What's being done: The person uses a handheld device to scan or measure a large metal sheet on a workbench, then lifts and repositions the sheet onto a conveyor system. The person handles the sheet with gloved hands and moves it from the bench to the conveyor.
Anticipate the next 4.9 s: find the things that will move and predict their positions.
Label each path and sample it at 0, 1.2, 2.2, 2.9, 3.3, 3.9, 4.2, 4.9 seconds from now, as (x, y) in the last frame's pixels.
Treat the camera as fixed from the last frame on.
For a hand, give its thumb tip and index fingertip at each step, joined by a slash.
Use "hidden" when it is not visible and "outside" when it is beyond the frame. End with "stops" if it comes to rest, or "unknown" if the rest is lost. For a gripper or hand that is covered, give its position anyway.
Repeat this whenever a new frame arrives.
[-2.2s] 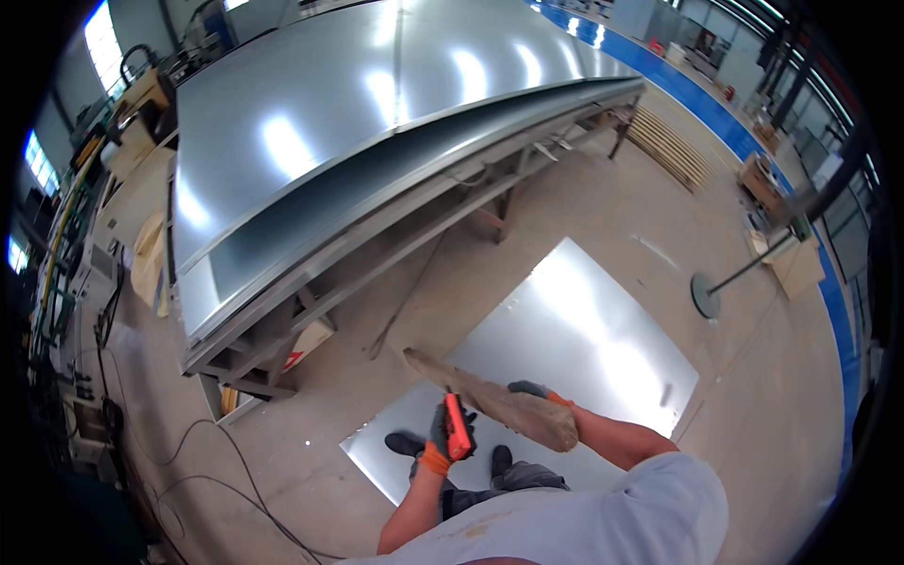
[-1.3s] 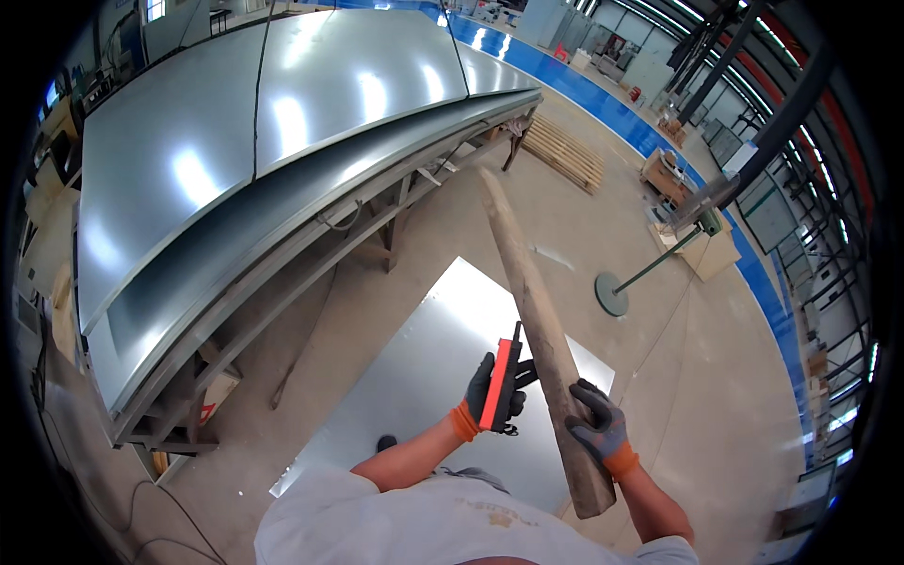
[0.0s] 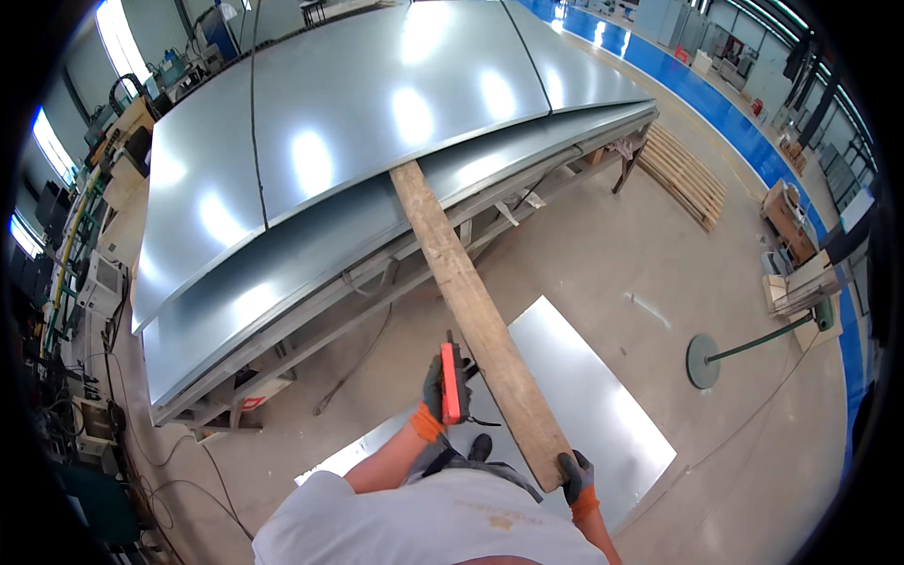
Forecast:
wooden plank: (477, 318) (471, 310) (462, 169) (513, 103) (517, 97) (514, 99) (509, 102) (504, 106)
red crane remote control: (451, 381) (412, 330) (323, 266) (406, 193) (449, 175) (448, 185) (443, 188) (440, 181)
left hand: (436, 354)/(467, 361) (398, 296)/(411, 301) (305, 237)/(322, 232) (384, 168)/(396, 167) (425, 152)/(438, 154) (427, 163)/(443, 165) (423, 167)/(439, 169) (419, 160)/(432, 158)
right hand: (563, 456)/(558, 453) (568, 445)/(562, 442) (534, 250)/(528, 257) (496, 180)/(520, 156) (491, 154)/(511, 131) (497, 158)/(521, 134) (495, 154)/(514, 136) (493, 157)/(511, 136)

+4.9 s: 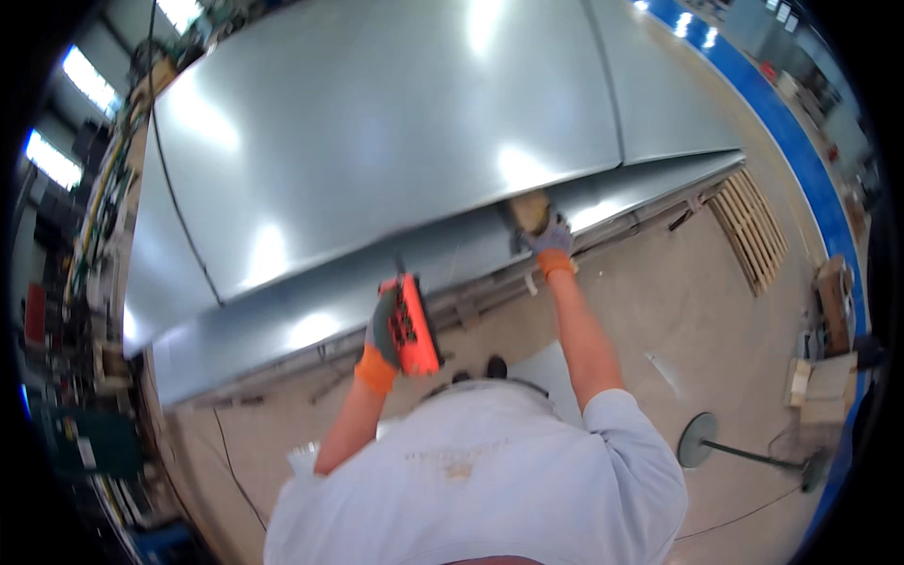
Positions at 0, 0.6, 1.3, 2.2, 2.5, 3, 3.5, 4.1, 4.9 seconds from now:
wooden plank: (530, 210) (530, 211) (534, 193) (526, 182) (528, 185) (557, 146) stops
bundle of large metal sheets: (388, 106) (388, 106) (388, 106) (388, 106) (388, 106) (388, 106) (388, 106) (388, 106) (364, 94)
left hand: (389, 290)/(410, 282) (392, 287)/(407, 286) (389, 280)/(406, 274) (394, 282)/(413, 278) (394, 286)/(414, 279) (406, 303)/(422, 298) (409, 303)/(417, 299) (399, 304)/(411, 296) (387, 321)/(398, 314)
right hand: (521, 233)/(553, 204) (524, 237)/(556, 206) (543, 215)/(559, 208) (523, 209)/(544, 192) (529, 214)/(557, 195) (548, 305)/(561, 296) (546, 328)/(556, 323) (537, 313)/(546, 308) (427, 175)/(419, 196)

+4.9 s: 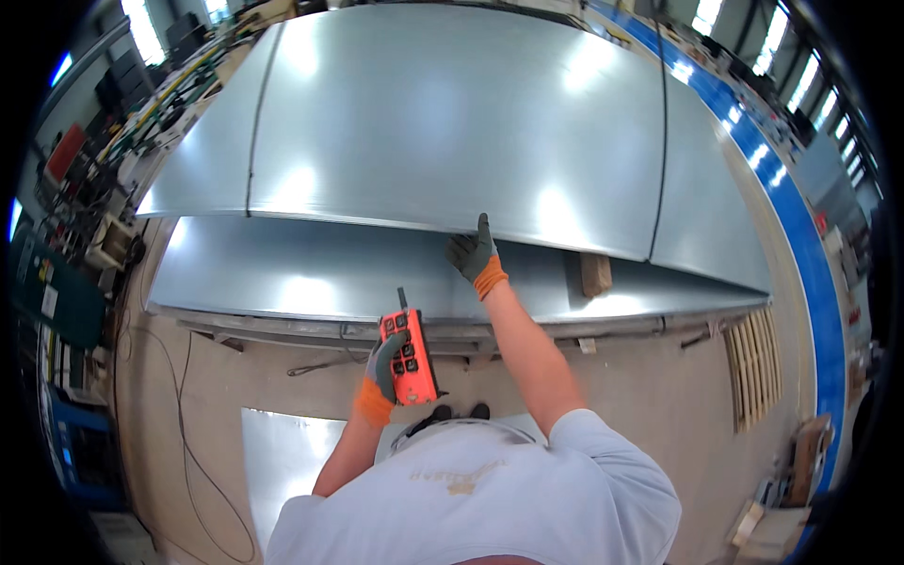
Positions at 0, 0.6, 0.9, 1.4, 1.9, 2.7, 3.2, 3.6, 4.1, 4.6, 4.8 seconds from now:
red crane remote control: (408, 357) (390, 352) (389, 349) (393, 348) (393, 341) (390, 339) (384, 341) stops
bundle of large metal sheets: (452, 106) (519, 69) (540, 76) (528, 74) (494, 99) (495, 88) (484, 92) (500, 93) (510, 68) stops
left hand: (397, 336)/(409, 333) (372, 333)/(387, 330) (373, 328)/(387, 329) (377, 327)/(394, 324) (384, 333)/(382, 318) (373, 332)/(380, 313) (368, 341)/(370, 317) (363, 342)/(371, 326) (365, 343)/(369, 319) stops
right hand: (483, 215)/(468, 229) (473, 171)/(473, 180) (475, 169)/(476, 180) (454, 170)/(456, 184) (474, 167)/(473, 173) (487, 162)/(485, 168) (484, 166)/(483, 172) (483, 169)/(483, 177) (485, 173)/(483, 182) stops

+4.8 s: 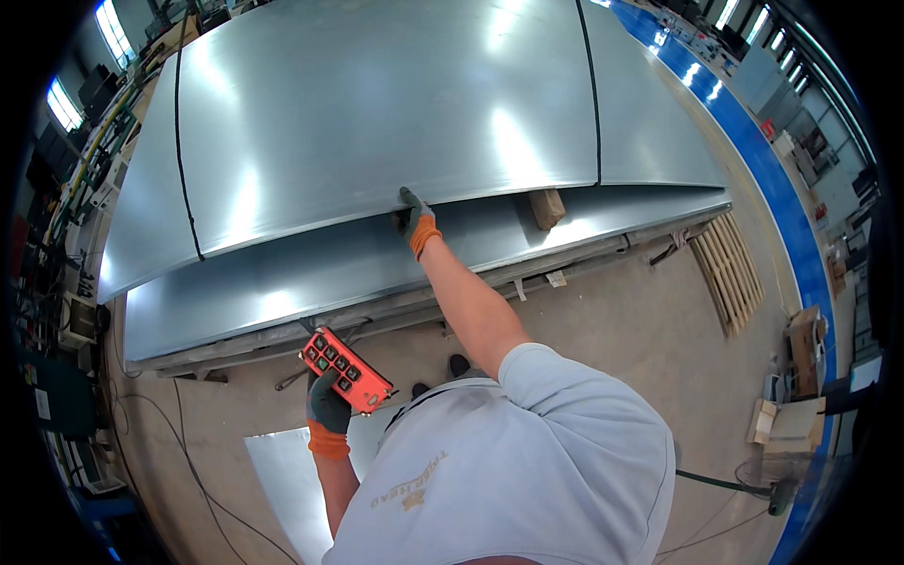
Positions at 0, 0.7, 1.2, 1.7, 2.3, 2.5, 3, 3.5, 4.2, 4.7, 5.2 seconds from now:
red crane remote control: (346, 370) (347, 368) (345, 362) (340, 362) (250, 298) (243, 308) (273, 357) (302, 392) (314, 417) (324, 423) (321, 423)
bundle of large metal sheets: (384, 88) (370, 115) (383, 121) (386, 120) (414, 108) (412, 115) (408, 147) (406, 168) (416, 161) (427, 154) (405, 168)
left hand: (330, 375)/(329, 355) (323, 360)/(330, 339) (323, 341)/(328, 333) (311, 338)/(325, 326) (215, 284)/(233, 275) (201, 297)/(225, 277) (222, 352)/(242, 315) (245, 393)/(265, 349) (254, 422)/(273, 375) (262, 434)/(278, 382) (267, 421)/(274, 383)
right hand: (404, 188)/(406, 197) (412, 189)/(413, 204) (425, 191)/(424, 191) (432, 193)/(428, 195) (458, 199)/(453, 206) (472, 208)/(467, 218) (502, 229)/(494, 226) (528, 238)/(519, 232) (536, 239)/(524, 232) stops

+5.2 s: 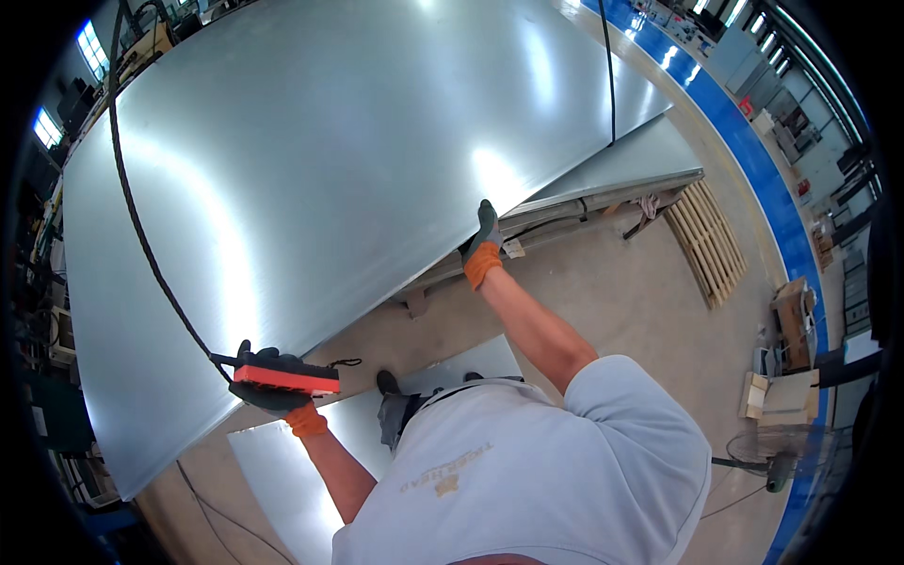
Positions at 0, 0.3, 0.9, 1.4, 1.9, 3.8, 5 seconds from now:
red crane remote control: (287, 376) (284, 376) (279, 372) (272, 369) (268, 366) (289, 378) (292, 396)
bundle of large metal sheets: (353, 145) (356, 146) (354, 135) (356, 140) (361, 137) (378, 137) (390, 102)
left hand: (239, 373)/(246, 342) (236, 377)/(246, 340) (228, 377)/(240, 339) (223, 374)/(237, 334) (219, 369)/(237, 331) (267, 363)/(278, 349) (273, 373)/(290, 365)
right hand: (487, 204)/(478, 201) (487, 205)/(477, 201) (484, 208)/(472, 202) (474, 218)/(466, 217) (472, 225)/(466, 225) (420, 240)/(417, 234) (440, 296)/(437, 301)

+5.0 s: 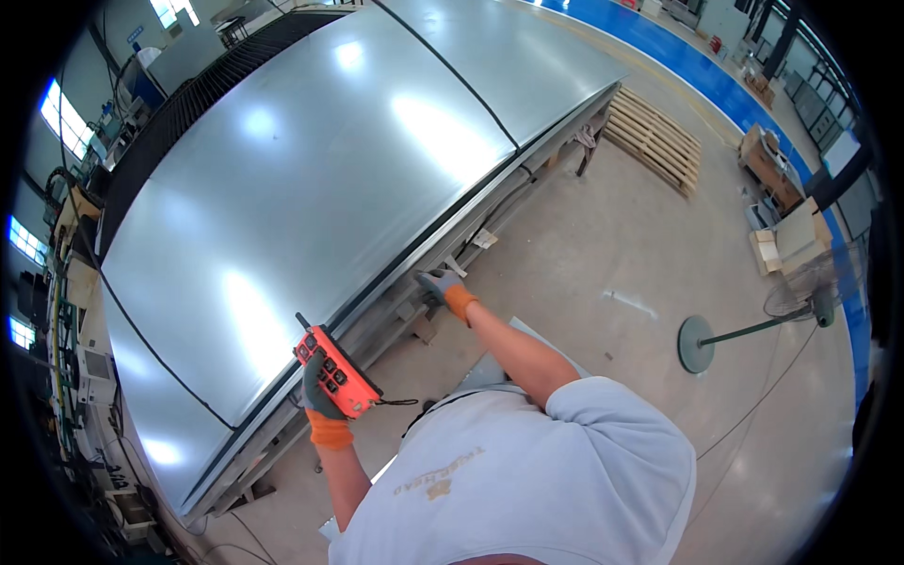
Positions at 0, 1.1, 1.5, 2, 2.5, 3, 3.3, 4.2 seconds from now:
red crane remote control: (338, 371) (351, 380) (328, 370) (383, 205) (427, 148) (535, 84) (574, 104) (590, 91)
black sling cable: (459, 78) (459, 78) (347, 52) (333, 61) (403, 48) (393, 58) (386, 62) (362, 39)
left hand: (318, 357)/(328, 350) (323, 358)/(332, 341) (300, 344)/(315, 328) (357, 182)/(373, 177) (395, 130)/(410, 127) (506, 71)/(511, 70) (544, 90)/(547, 93) (566, 81)/(562, 84)
right hand: (417, 271)/(418, 278) (505, 172)/(517, 163) (428, 103)/(451, 84) (426, 98)/(437, 94) (494, 67)/(502, 69) (506, 61)/(506, 65) (504, 68)/(498, 69) (497, 40)/(488, 48)

